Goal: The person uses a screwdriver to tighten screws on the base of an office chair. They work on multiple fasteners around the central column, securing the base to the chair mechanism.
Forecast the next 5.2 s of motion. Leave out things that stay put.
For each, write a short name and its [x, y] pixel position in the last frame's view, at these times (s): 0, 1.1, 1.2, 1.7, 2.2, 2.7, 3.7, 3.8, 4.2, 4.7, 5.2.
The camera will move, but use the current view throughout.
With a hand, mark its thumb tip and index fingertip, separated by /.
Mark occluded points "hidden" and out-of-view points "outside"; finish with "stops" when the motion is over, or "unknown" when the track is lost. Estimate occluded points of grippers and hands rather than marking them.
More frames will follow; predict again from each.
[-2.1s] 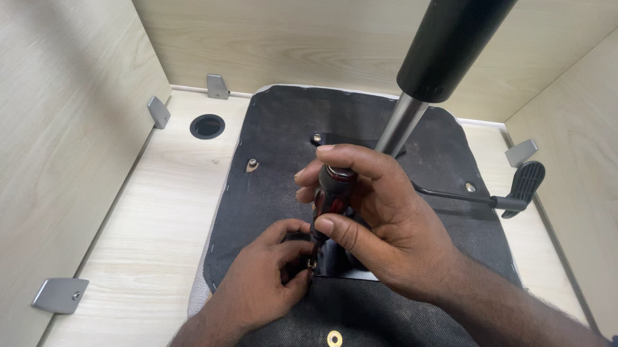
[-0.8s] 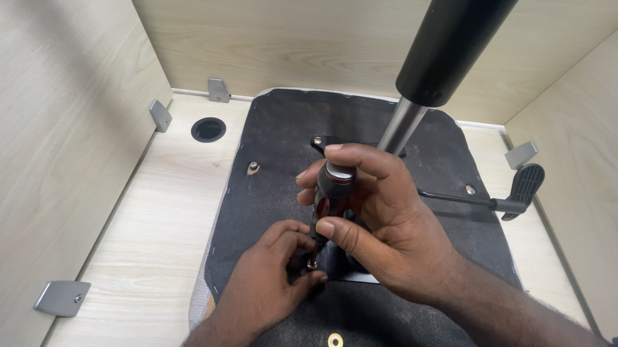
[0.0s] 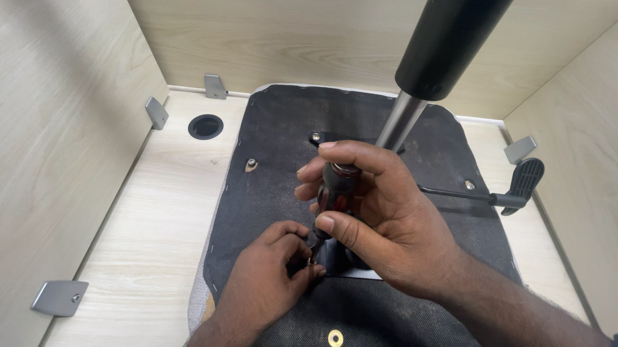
left hand: [324, 272]/[307, 256] [322, 273]/[307, 262] [321, 273]/[310, 256] [314, 268]/[314, 256] [318, 279]/[316, 246] [317, 270]/[308, 260] [319, 272]/[306, 260] [320, 274]/[305, 261] [311, 275]/[318, 252] [321, 270]/[305, 256] [315, 273]/[319, 251]
right hand: [328, 221]/[327, 150] [329, 220]/[332, 139] [328, 216]/[342, 137] [325, 225]/[321, 150] [325, 225]/[322, 149] [324, 230]/[321, 150] [325, 224]/[329, 154] [325, 229]/[324, 159] [326, 235]/[336, 152] [322, 234]/[328, 160] [327, 226]/[327, 160]

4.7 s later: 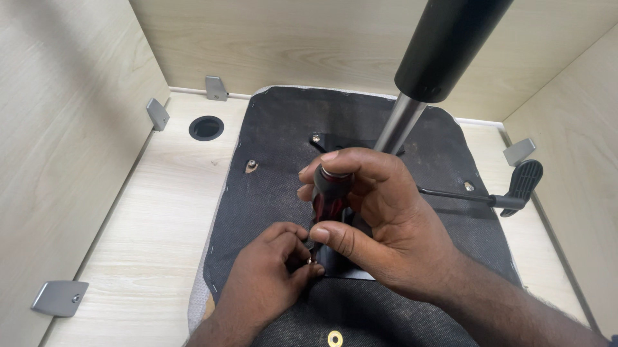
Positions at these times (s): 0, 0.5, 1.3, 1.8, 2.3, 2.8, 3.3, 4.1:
left hand: [322, 271]/[306, 257] [315, 274]/[319, 252] [331, 278]/[306, 250] [312, 270]/[312, 260] [322, 272]/[305, 256] [318, 267]/[314, 260] [326, 276]/[312, 252] [326, 272]/[309, 258]
right hand: [322, 235]/[328, 162] [327, 227]/[327, 161] [327, 226]/[326, 159] [330, 224]/[329, 154] [328, 227]/[324, 159] [327, 229]/[323, 156] [330, 227]/[325, 160] [327, 234]/[321, 159]

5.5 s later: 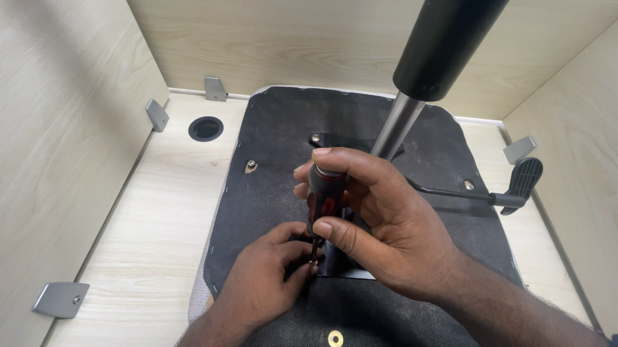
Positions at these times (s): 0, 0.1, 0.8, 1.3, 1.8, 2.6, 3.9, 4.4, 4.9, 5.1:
left hand: [317, 268]/[319, 253] [317, 266]/[314, 252] [318, 266]/[317, 253] [324, 273]/[317, 241] [323, 270]/[309, 258] [320, 265]/[314, 253] [326, 272]/[310, 248] [318, 268]/[313, 255] [331, 274]/[310, 245] [311, 277]/[317, 251]
right hand: [327, 230]/[320, 158] [326, 230]/[321, 157] [326, 230]/[321, 155] [328, 229]/[321, 156] [325, 231]/[320, 155] [325, 230]/[320, 160] [326, 227]/[322, 150] [327, 223]/[325, 148] [330, 219]/[323, 143] [329, 221]/[329, 149]

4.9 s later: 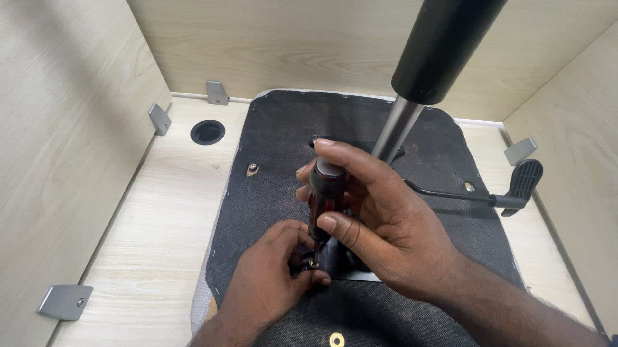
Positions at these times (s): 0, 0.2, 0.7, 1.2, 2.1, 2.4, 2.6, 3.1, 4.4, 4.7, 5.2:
red and black screwdriver: [325, 199] [326, 199] [330, 200] [328, 203] [329, 205] [340, 201] [342, 203] [330, 200] [329, 203] [327, 205] [331, 200]
left hand: [332, 276]/[311, 248] [312, 280]/[318, 254] [325, 277]/[305, 263] [318, 270]/[318, 261] [313, 266]/[315, 258] [322, 277]/[310, 259] [319, 280]/[320, 247] [318, 272]/[310, 259] [315, 271]/[321, 258] [322, 271]/[313, 261] [318, 271]/[321, 257]
right hand: [330, 222]/[323, 147] [329, 223]/[330, 153] [327, 229]/[327, 151] [325, 234]/[324, 156] [327, 232]/[322, 152] [328, 225]/[332, 145] [330, 222]/[342, 154] [327, 230]/[326, 157] [329, 230]/[322, 156] [327, 232]/[320, 161] [329, 228]/[332, 150]

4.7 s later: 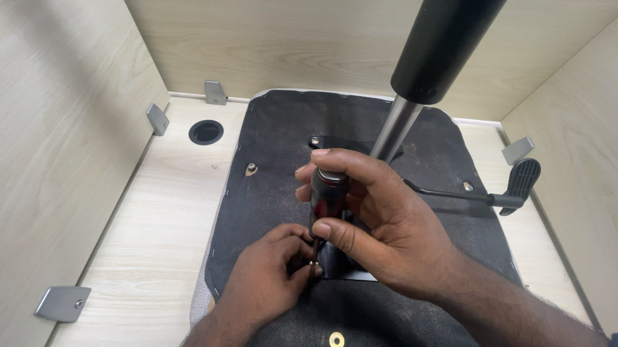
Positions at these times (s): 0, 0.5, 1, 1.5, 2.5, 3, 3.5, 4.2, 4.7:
red and black screwdriver: [326, 203] [330, 198] [326, 199] [328, 203] [333, 201] [331, 198] [343, 199] [330, 204] [329, 203]
left hand: [321, 270]/[312, 260] [317, 270]/[320, 256] [324, 281]/[313, 252] [326, 274]/[310, 258] [321, 269]/[321, 257] [321, 276]/[318, 247] [324, 273]/[312, 260] [322, 272]/[313, 259] [319, 270]/[320, 259]
right hand: [326, 230]/[319, 159] [328, 226]/[331, 149] [326, 230]/[322, 154] [327, 231]/[322, 154] [329, 224]/[333, 152] [330, 225]/[331, 159] [330, 222]/[332, 143] [329, 234]/[328, 162] [333, 226]/[326, 162]

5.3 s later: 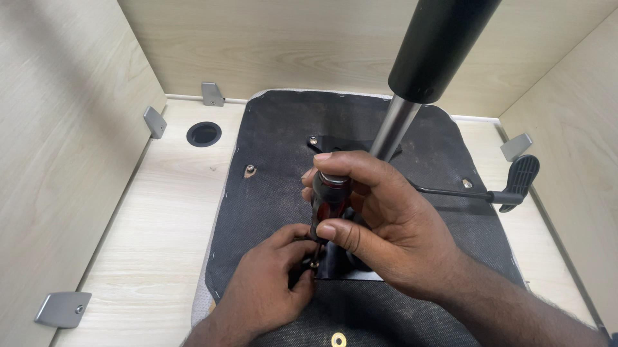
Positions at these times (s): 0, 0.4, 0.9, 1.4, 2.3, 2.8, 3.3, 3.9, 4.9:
red and black screwdriver: [328, 206] [326, 206] [327, 208] [328, 207] [332, 201] [339, 202] [339, 206] [340, 209] [338, 211]
left hand: [309, 279]/[320, 251] [315, 273]/[315, 259] [315, 275]/[319, 261] [319, 279]/[316, 254] [319, 268]/[318, 257] [317, 274]/[319, 251] [326, 277]/[318, 244] [324, 276]/[317, 239] [318, 270]/[309, 258]
right hand: [329, 231]/[320, 164] [322, 238]/[315, 165] [327, 235]/[317, 164] [326, 233]/[317, 163] [333, 224]/[330, 158] [330, 224]/[328, 134] [325, 231]/[326, 145] [323, 235]/[321, 148] [322, 238]/[320, 150]

